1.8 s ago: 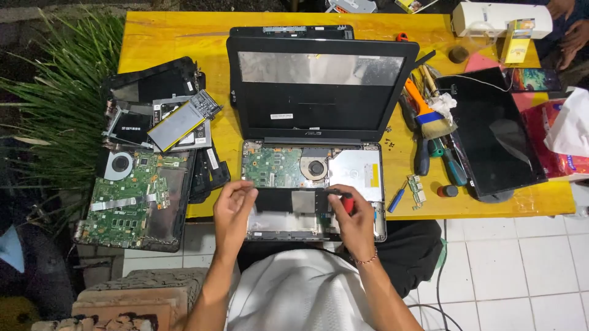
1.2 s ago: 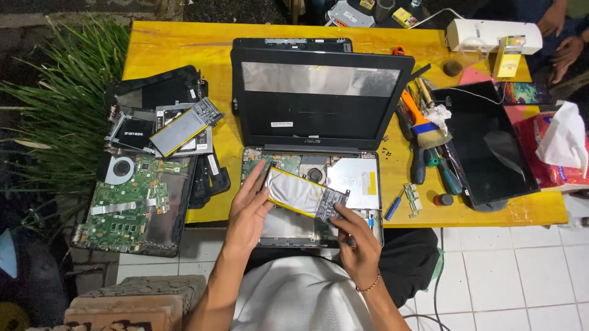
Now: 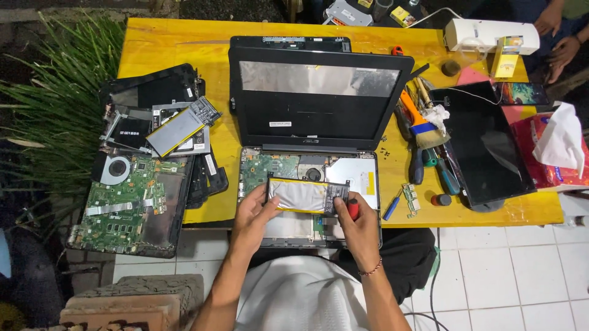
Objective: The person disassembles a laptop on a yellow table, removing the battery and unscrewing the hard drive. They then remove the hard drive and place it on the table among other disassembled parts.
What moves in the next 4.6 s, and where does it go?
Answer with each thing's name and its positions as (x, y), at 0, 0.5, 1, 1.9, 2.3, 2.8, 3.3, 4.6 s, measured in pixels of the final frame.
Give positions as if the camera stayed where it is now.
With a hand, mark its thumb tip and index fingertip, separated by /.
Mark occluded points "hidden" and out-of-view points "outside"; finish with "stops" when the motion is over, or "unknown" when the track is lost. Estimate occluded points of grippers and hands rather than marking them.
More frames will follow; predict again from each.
swollen silver laptop battery with yellow edges: (307, 197) (299, 199) (296, 203) (302, 217) (306, 199) (445, 136) (447, 128) hidden
red-handled screwdriver: (352, 210) (349, 213) (345, 215) (351, 233) (354, 227) (465, 186) (469, 165) (435, 94)
left hand: (279, 199)/(276, 184) (275, 201)/(273, 189) (267, 201)/(269, 191) (269, 201)/(274, 205) (286, 192)/(289, 185) (261, 207)/(260, 192) (262, 212)/(260, 192) (254, 206)/(248, 186)
right hand: (341, 203)/(338, 202) (326, 208)/(329, 206) (330, 208)/(328, 211) (328, 230)/(328, 235) (333, 221)/(327, 225) (453, 169)/(446, 172) (454, 150)/(445, 156) (421, 88)/(432, 92)

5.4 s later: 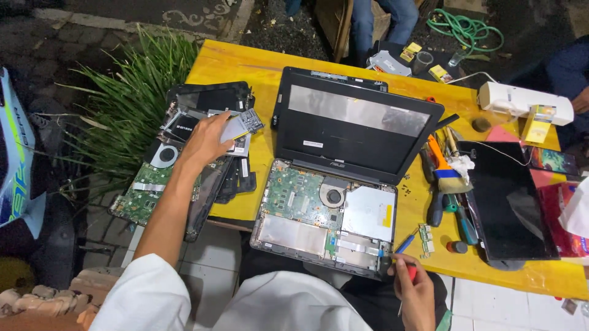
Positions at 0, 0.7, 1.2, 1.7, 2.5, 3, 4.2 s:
flat grey and black laptop battery with yellow edges: (230, 130) (292, 182) (316, 184) (251, 184) (217, 132) stops
red-handled screwdriver: (410, 275) (334, 232) (347, 225) (336, 252) (411, 269) (381, 250) (351, 248)
left hand: (230, 144)/(227, 111) (277, 191)/(289, 180) (302, 190)/(313, 171) (256, 175)/(255, 171) (233, 134)/(206, 123) (290, 220)/(288, 190) (295, 219)/(293, 217)
right hand: (400, 258)/(393, 256) (318, 223)/(311, 216) (329, 215)/(325, 213) (317, 245)/(310, 240) (406, 258)/(397, 253) (370, 246)/(376, 239) (344, 251)/(345, 241)

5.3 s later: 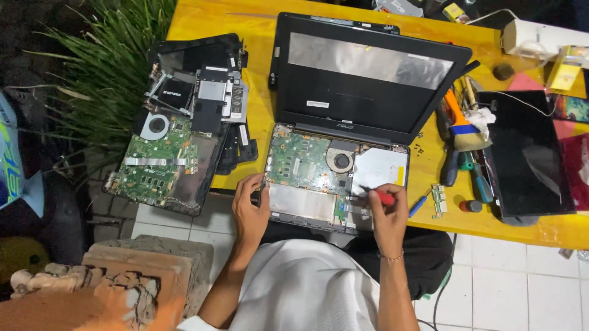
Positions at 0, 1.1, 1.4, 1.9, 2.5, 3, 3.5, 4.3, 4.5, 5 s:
red-handled screwdriver: (381, 196) (323, 200) (273, 208) (275, 205) (275, 202) (274, 204) (274, 206) (274, 200) stops
right hand: (373, 192)/(377, 190) (321, 196)/(317, 192) (282, 209)/(272, 188) (282, 206)/(272, 187) (280, 204)/(270, 185) (279, 203)/(270, 185) stops

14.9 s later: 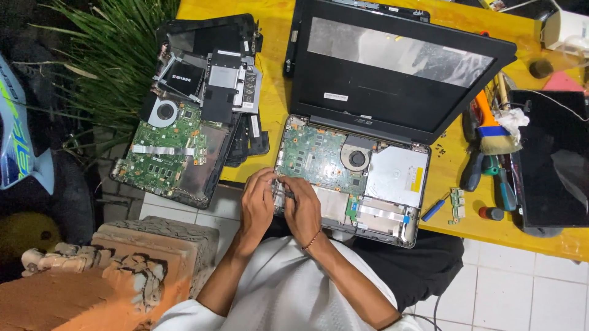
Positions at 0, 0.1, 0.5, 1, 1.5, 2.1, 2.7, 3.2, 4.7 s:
red-handled screwdriver: (287, 193) (290, 192) (297, 192) (301, 192) (327, 202) (319, 199) (285, 187) (283, 183) (291, 193)
left hand: (267, 179)/(277, 177) (268, 178)/(278, 177) (277, 180)/(278, 178) (285, 181)/(279, 182) (273, 185)/(273, 180) (276, 181)/(278, 179) (271, 184)/(277, 174) (270, 190)/(266, 171) (269, 190)/(265, 173)
right hand: (289, 195)/(279, 180) (292, 195)/(281, 179) (298, 186)/(289, 176) (301, 187)/(292, 177) (319, 189)/(309, 183) (311, 190)/(300, 186) (283, 190)/(278, 177) (283, 185)/(277, 177) (282, 187)/(281, 179)

